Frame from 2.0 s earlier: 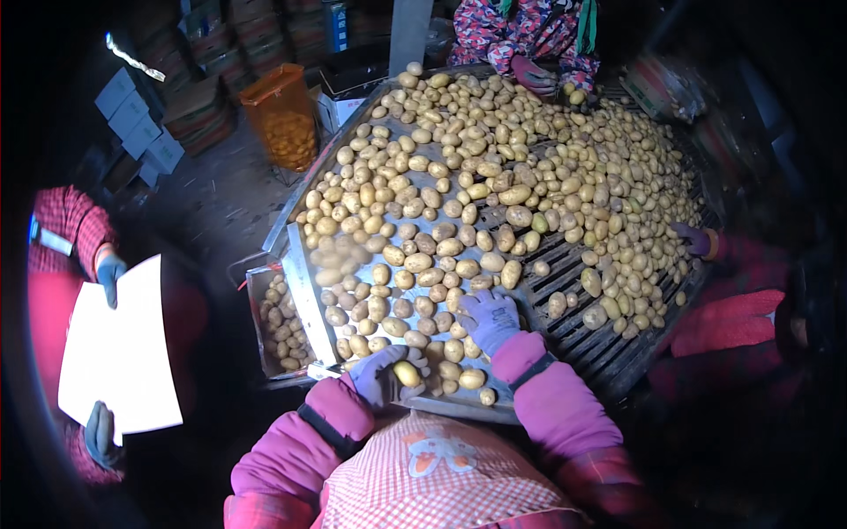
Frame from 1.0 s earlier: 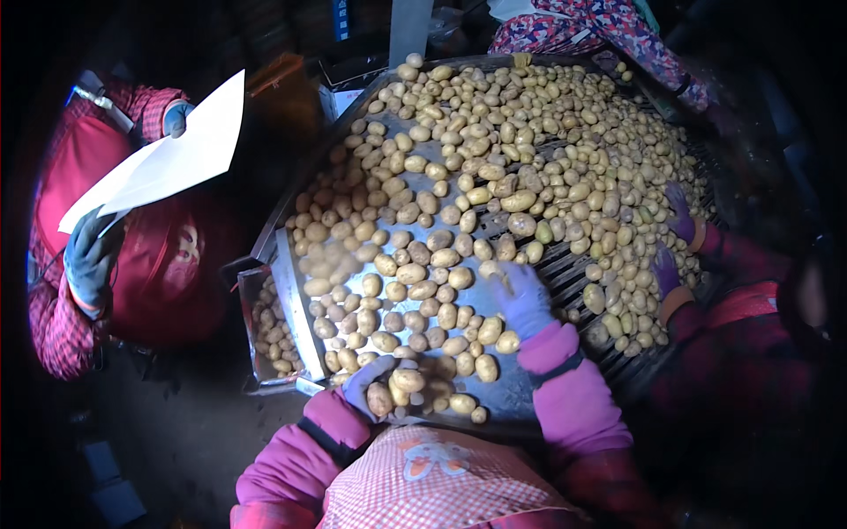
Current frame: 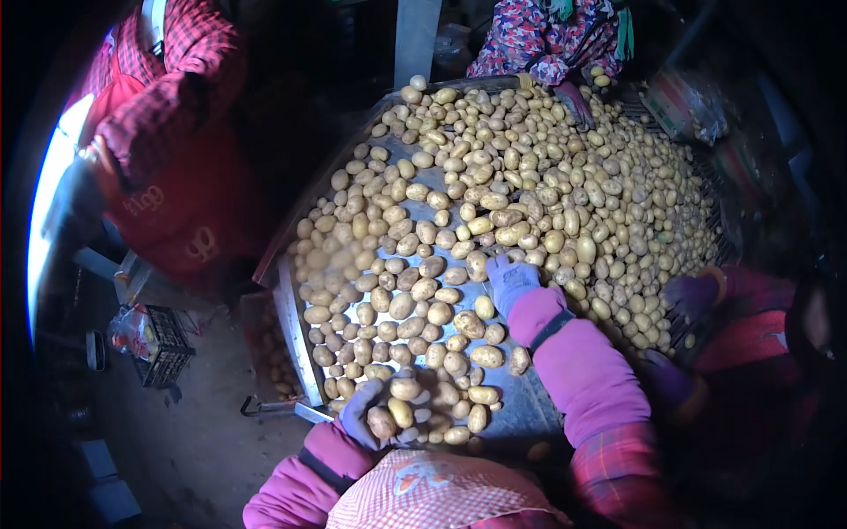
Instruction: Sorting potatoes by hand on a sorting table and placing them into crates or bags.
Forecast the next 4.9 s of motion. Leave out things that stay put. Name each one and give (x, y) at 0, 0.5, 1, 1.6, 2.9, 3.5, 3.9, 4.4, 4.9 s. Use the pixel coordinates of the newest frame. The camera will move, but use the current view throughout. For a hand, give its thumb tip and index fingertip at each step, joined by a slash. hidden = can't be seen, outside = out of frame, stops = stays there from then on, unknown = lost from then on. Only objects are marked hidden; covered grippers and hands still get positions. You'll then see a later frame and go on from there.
handful of potatoes: (396, 407) (392, 416) (380, 426) (388, 414) (321, 411) (339, 411) (396, 414) (402, 422) (347, 459)
left hand: (375, 381)/(416, 379) (367, 383)/(411, 387) (379, 397)/(406, 392) (375, 391)/(405, 384) (304, 381)/(341, 394) (338, 388)/(365, 383) (400, 432)/(403, 384) (409, 433)/(415, 399) (354, 442)/(370, 434)
right hand: (498, 285)/(496, 269) (463, 305)/(466, 284) (490, 232)/(497, 202) (491, 261)/(500, 238) (497, 352)/(502, 327) (500, 423)/(525, 416) (503, 423)/(526, 420) (498, 424)/(523, 419) (482, 414)/(505, 410)

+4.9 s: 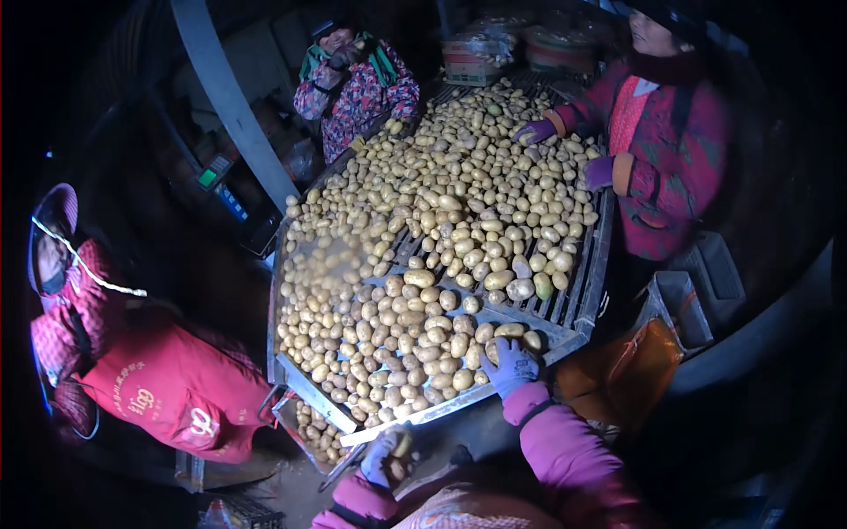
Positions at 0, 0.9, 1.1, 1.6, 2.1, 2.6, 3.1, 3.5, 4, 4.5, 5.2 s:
handful of potatoes: (398, 456) (406, 489) (405, 500) (414, 501) (427, 491) (425, 494) (426, 501) (429, 502) (428, 499) (427, 497) (427, 487)
left hand: (389, 435)/(403, 426) (387, 475)/(405, 465) (386, 483)/(405, 477) (391, 484)/(413, 475) (406, 474)/(427, 464) (404, 478)/(425, 469) (404, 484)/(425, 478) (409, 483)/(439, 483) (409, 479)/(435, 477) (408, 479)/(432, 474) (408, 469)/(431, 464)

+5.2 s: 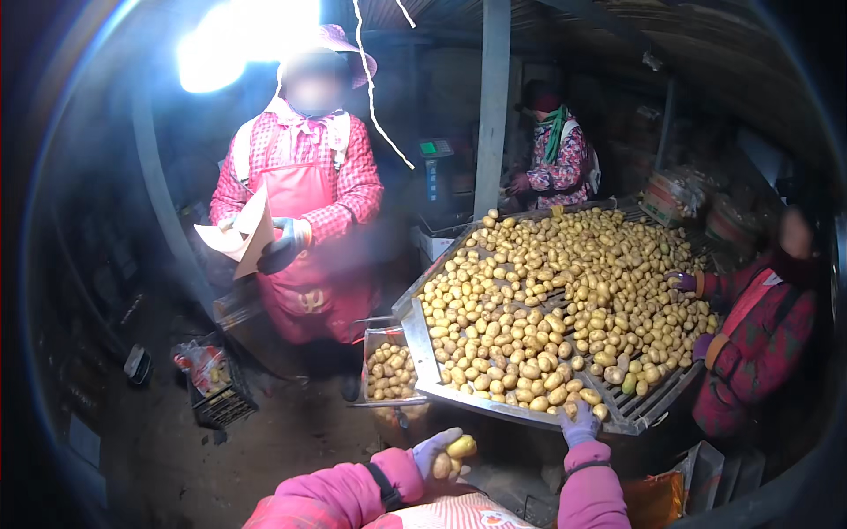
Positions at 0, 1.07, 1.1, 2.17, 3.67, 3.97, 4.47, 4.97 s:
handful of potatoes: (453, 458) (511, 423) (513, 422) (569, 502) hidden hidden hidden hidden
brown blemished potato: (570, 409) (551, 418) (551, 417) (579, 514) hidden hidden hidden hidden
left hand: (456, 432)/(471, 444) (519, 390)/(539, 418) (521, 389)/(542, 418) (591, 473)/(586, 507) (522, 453)/(522, 464) (507, 409)/(505, 395) (480, 390)/(473, 370) (482, 391)/(475, 373)
right hand: (557, 414)/(575, 400) (570, 406)/(555, 402) (567, 407)/(553, 403) (584, 520)/(588, 512) (599, 501)/(597, 498) (616, 431)/(626, 422) (603, 422)/(612, 417) (609, 428)/(615, 429)

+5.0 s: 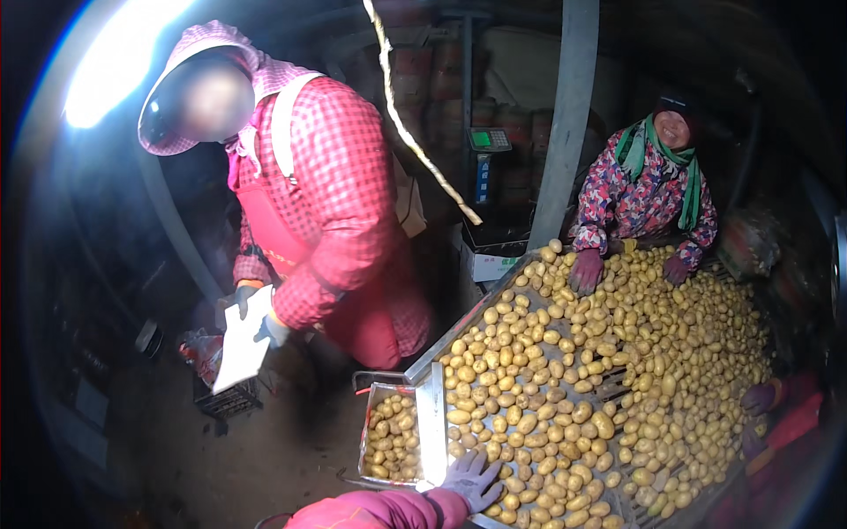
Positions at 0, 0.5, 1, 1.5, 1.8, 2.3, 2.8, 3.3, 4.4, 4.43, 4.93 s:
left hand: (501, 486)/(499, 460) (492, 490)/(493, 464) (480, 489)/(484, 462) (478, 491)/(481, 464) (488, 492)/(482, 484) (516, 454)/(513, 429) (515, 455)/(511, 432) (519, 450)/(512, 433) (505, 460)/(497, 460) (504, 459)/(496, 461) (494, 467)/(494, 444)
right hand: (624, 528)/(629, 526) outside outside/(631, 525) (590, 516)/(594, 504) (581, 438)/(584, 413) (584, 395)/(583, 370) (584, 395)/(585, 374) (589, 391)/(588, 371) (663, 378)/(648, 372) (676, 382)/(660, 374) (603, 425)/(614, 404)

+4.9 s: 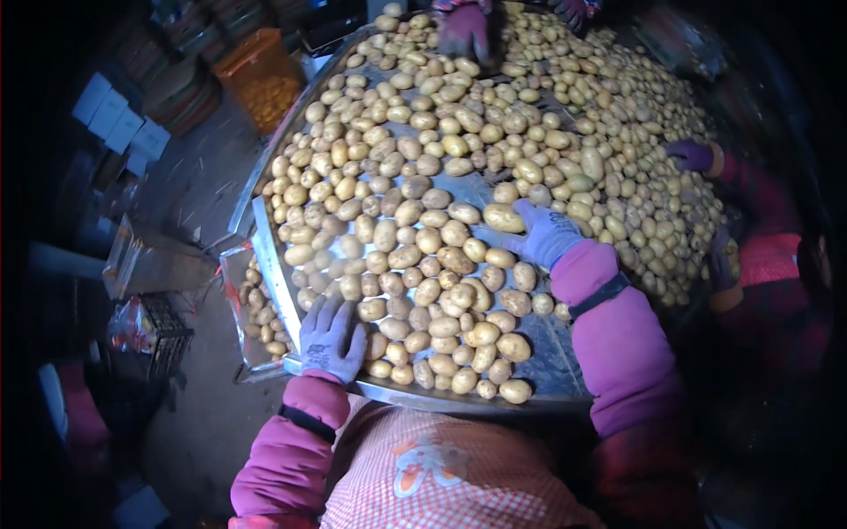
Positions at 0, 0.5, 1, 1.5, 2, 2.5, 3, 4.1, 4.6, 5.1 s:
pair of large potatoes: (503, 218) (509, 223) (516, 229) (524, 235) (545, 368) (500, 476) hidden hidden hidden hidden
left hand: (359, 331)/(348, 301) (376, 319)/(359, 290) (386, 320)/(368, 292) (359, 335)/(346, 305) (352, 329)/(343, 302) (375, 326)/(374, 296) (465, 397)/(473, 365) (456, 263)/(469, 223) (526, 352)/(531, 321) (346, 348)/(333, 320)
right hand: (498, 242)/(512, 207) (505, 230)/(499, 199) (513, 228)/(508, 194) (518, 241)/(536, 213) (580, 385)/(557, 322) (515, 474)/(498, 463) (587, 446)/(581, 435) (565, 375)/(573, 369) (562, 374)/(569, 370) (565, 382)/(573, 375)

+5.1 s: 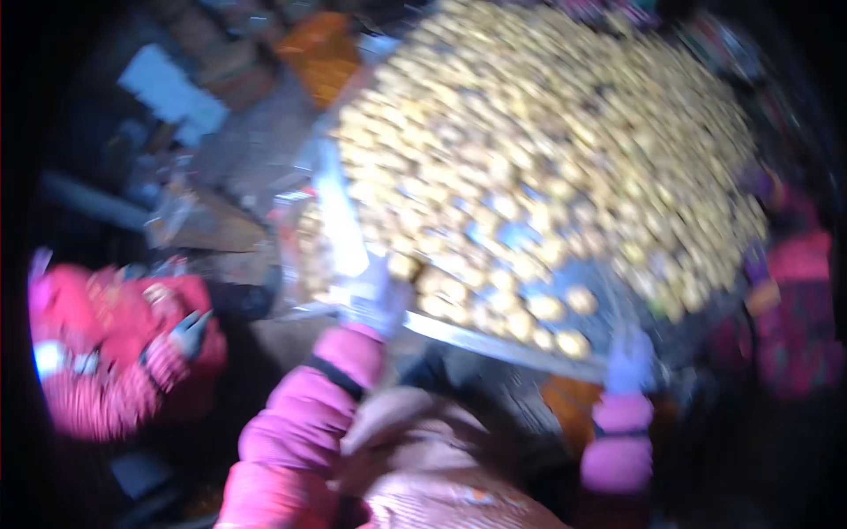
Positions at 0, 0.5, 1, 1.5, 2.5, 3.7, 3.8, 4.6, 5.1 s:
large oval yellow potato: (626, 242) (626, 242) (626, 242) (626, 242) (626, 242) (626, 242) (626, 242) (626, 242) (610, 263)
pale round potato: hidden hidden hidden hidden hidden (612, 283) (596, 291) (583, 289) hidden
left hand: (405, 284)/(394, 254) (430, 283)/(420, 243) (433, 290)/(424, 255) (428, 296)/(423, 261) (414, 291)/(409, 257) (493, 314)/(498, 275) (496, 312)/(500, 272) (496, 315)/(505, 277) (492, 319)/(497, 280)
right hand: (622, 335)/(629, 329) (558, 304)/(564, 289) (553, 295)/(557, 285) (556, 280)/(559, 271) (551, 297)/(555, 285) (609, 312)/(626, 281) (640, 312)/(655, 295) (569, 304)/(591, 272) (590, 274)/(606, 241)

